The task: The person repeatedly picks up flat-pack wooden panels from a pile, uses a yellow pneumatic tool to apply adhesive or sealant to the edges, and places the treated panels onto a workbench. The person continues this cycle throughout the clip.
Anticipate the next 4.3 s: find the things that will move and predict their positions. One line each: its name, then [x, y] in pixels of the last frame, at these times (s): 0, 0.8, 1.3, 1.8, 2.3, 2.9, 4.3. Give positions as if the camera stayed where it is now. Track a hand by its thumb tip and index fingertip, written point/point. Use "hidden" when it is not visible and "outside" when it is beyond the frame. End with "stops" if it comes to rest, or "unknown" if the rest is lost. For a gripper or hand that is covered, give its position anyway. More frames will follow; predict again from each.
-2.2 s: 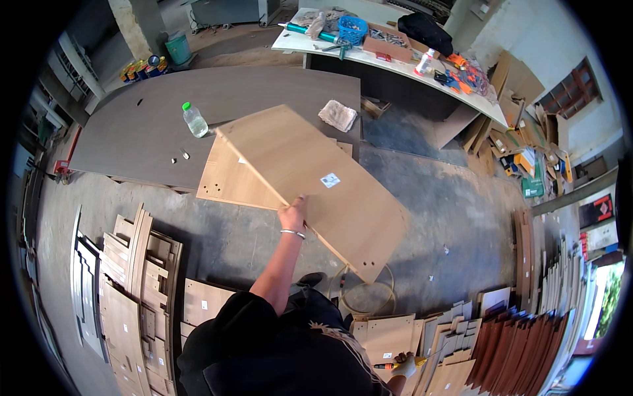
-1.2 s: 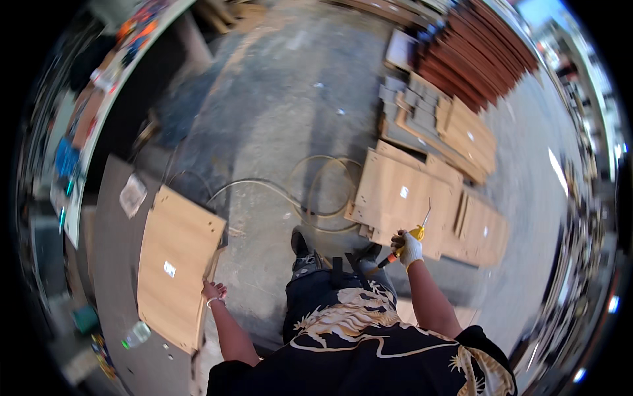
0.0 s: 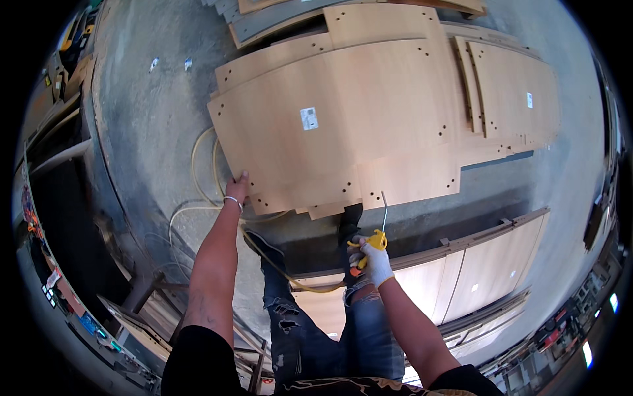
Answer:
light wooden panel with drilled holes: [326, 124] [315, 132] [324, 133] [352, 80] [361, 90] [358, 81] [336, 178]
yellow pneumatic air gun with hose: [376, 243] [411, 155] [379, 171] [428, 219] [347, 226] [361, 223] [384, 242]
left hand: [245, 171]/[242, 176] [225, 194]/[226, 211] [309, 170]/[311, 149] [260, 127]/[262, 111] [283, 129]/[284, 115] [280, 122]/[280, 104] [242, 173]/[231, 170]
right hand: [362, 240]/[357, 240] [386, 149]/[386, 154] [356, 166]/[355, 168] [417, 214]/[411, 221] [338, 234]/[335, 234] [347, 228]/[345, 230] [365, 237]/[371, 239]

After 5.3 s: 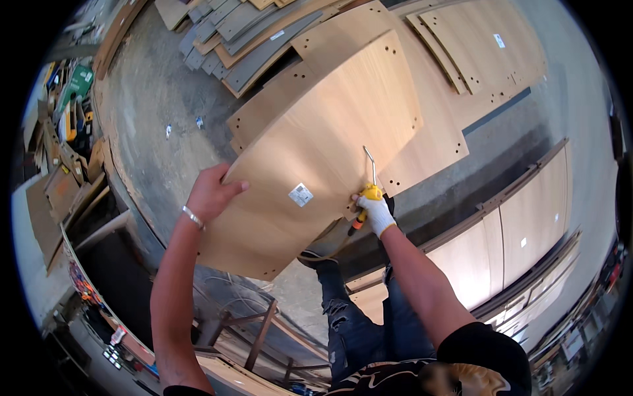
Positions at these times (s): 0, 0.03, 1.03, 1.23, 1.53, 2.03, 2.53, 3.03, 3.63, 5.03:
light wooden panel with drilled holes: [312, 166] [308, 159] [301, 91] [298, 85] [294, 81] [318, 113] [196, 150] [182, 172] [177, 166] [162, 145]
yellow pneumatic air gun with hose: [371, 194] [364, 188] [378, 217] [344, 232] [365, 231] [377, 221] [357, 232] [332, 196] [317, 190] [370, 241]
left hand: [243, 184]/[235, 180] [238, 186]/[228, 184] [265, 156]/[259, 148] [254, 161]/[247, 153] [251, 162]/[241, 153] [271, 175]/[260, 162] [173, 146]/[174, 135] [226, 91]/[221, 88] [214, 99]/[212, 93] [203, 233]/[191, 223]
right hand: [353, 194]/[354, 189] [349, 189]/[350, 184] [365, 219]/[362, 224] [331, 241]/[332, 247] [351, 233]/[349, 239] [364, 224]/[360, 227] [345, 237]/[343, 243] [327, 205]/[330, 211] [315, 201]/[315, 209] [357, 244]/[354, 250]

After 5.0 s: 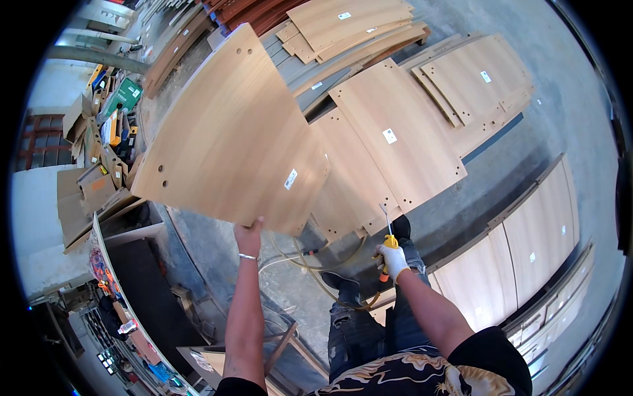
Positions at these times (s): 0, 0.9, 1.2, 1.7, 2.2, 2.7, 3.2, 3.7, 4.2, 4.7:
light wooden panel with drilled holes: [242, 144] [250, 159] [257, 153] [291, 118] [302, 84] [260, 141] [215, 342] [161, 361] [174, 388] outside
yellow pneumatic air gun with hose: [390, 243] [355, 205] [331, 234] [320, 235] [343, 202] [364, 228] [323, 252] [328, 285] [296, 281] [304, 269]
left hand: [260, 215]/[251, 207] [244, 225]/[237, 216] [248, 208]/[239, 197] [273, 170]/[262, 165] [290, 167]/[283, 163] [317, 161]/[303, 157] [254, 294]/[253, 292] [179, 310]/[179, 308] [192, 339]/[193, 334] outside/[208, 393]
right hand: [379, 245]/[377, 251] [346, 214]/[348, 219] [320, 245]/[321, 249] [314, 247]/[318, 252] [336, 212]/[336, 215] [352, 233]/[352, 234] [322, 263]/[323, 264] [320, 290]/[323, 290] [290, 285]/[295, 286] [290, 271]/[300, 271]

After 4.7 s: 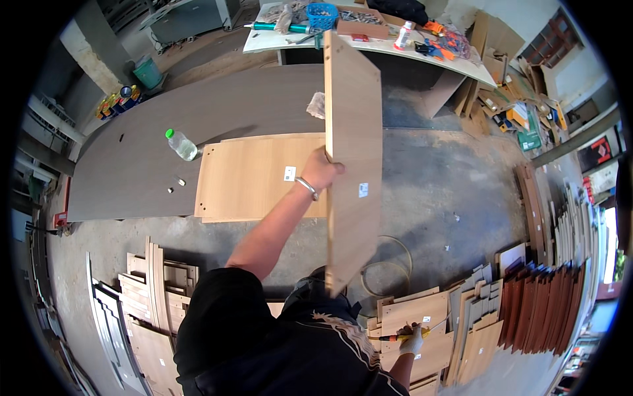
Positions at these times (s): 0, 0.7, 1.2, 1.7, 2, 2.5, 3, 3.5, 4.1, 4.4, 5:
light wooden panel with drilled holes: [353, 166] [292, 162] [290, 166] [292, 163] [315, 183] [307, 176] [375, 245] stops
light wooden panel with drilled holes: outside outside outside outside outside outside outside outside [411, 392] [409, 378] [416, 351]
yellow pneumatic air gun with hose: [420, 333] [409, 329] [403, 329] [401, 336] [393, 359] [360, 383] [373, 387] [361, 389] [369, 394] [372, 388] [376, 371]
left hand: [344, 167]/[343, 155] [261, 139]/[263, 135] [286, 162]/[288, 145] [308, 217]/[308, 186] [291, 232]/[302, 197] [290, 198]/[296, 177] [376, 317]/[383, 313] [398, 383]/[391, 381] [403, 355]/[396, 354] [391, 316]/[384, 315] [383, 323]/[394, 319]
right hand: [421, 322]/[415, 323] [406, 320]/[403, 319] [398, 320]/[395, 319] [397, 325]/[395, 324] [397, 349]/[393, 347] [365, 375]/[364, 372] [376, 383]/[378, 379] [365, 385]/[365, 385] [374, 390]/[373, 388] [376, 384]/[375, 383] [377, 367]/[377, 366]

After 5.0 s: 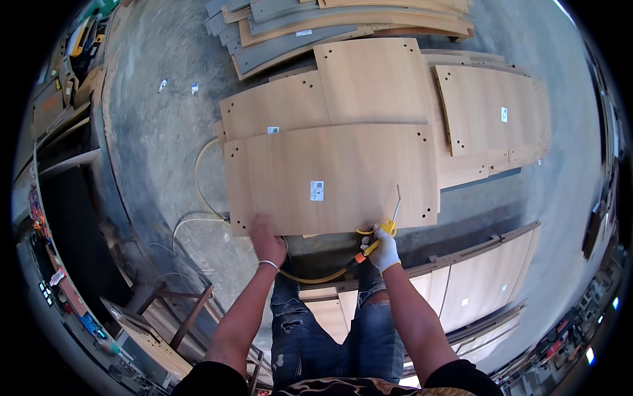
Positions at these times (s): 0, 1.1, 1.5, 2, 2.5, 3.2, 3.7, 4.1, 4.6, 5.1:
light wooden panel with drilled holes: [328, 178] [352, 119] [358, 146] [346, 152] [328, 161] [324, 164] [325, 165] [325, 165] [330, 169] [373, 211]
yellow pneumatic air gun with hose: [387, 229] [372, 253] [357, 251] [343, 253] [404, 185] [448, 151] [362, 235] [421, 238] [384, 222] [330, 240]
left hand: [278, 235]/[270, 215] [275, 148]/[275, 135] [287, 176]/[292, 157] [310, 187]/[319, 165] [330, 202]/[333, 180] [331, 204]/[339, 180] [327, 203]/[333, 180] [321, 203]/[329, 179] [325, 204]/[329, 180] [306, 239]/[306, 213]
right hand: [376, 227]/[374, 226] [359, 252]/[353, 254] [345, 252]/[340, 255] [337, 258]/[340, 262] [391, 194]/[395, 204] [434, 157]/[439, 165] [355, 242]/[360, 251] [407, 242]/[408, 254] [370, 218]/[370, 213] [324, 239]/[327, 238]

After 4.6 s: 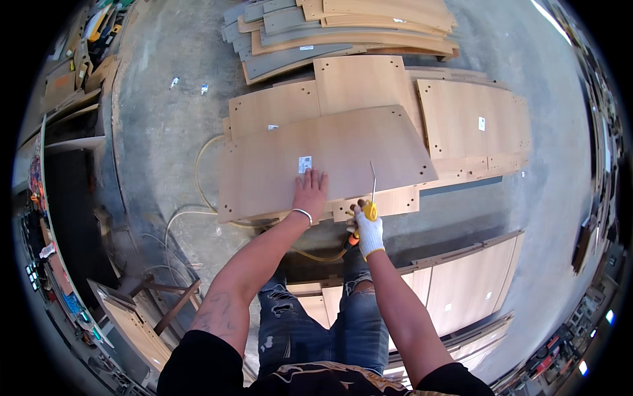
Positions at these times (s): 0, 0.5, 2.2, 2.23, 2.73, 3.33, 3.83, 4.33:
light wooden panel with drilled holes: [324, 161] [334, 181] [256, 104] [259, 105] [276, 107] [281, 118] [323, 116] [308, 108]
yellow pneumatic air gun with hose: [369, 212] [320, 220] [279, 199] [284, 216] [353, 264] [351, 329] [401, 347] [307, 335]
left hand: [319, 194]/[323, 173] [299, 222]/[301, 199] [175, 160]/[166, 159] [182, 163]/[172, 163] [212, 163]/[212, 150] [236, 138]/[237, 127] [237, 133]/[239, 124] [238, 116]/[242, 106]
right hand: [357, 207]/[357, 205] [315, 216]/[318, 219] [269, 203]/[270, 199] [274, 212]/[275, 209] [345, 256]/[342, 256] [351, 315]/[347, 316] [404, 341]/[398, 342] [318, 332]/[314, 329]

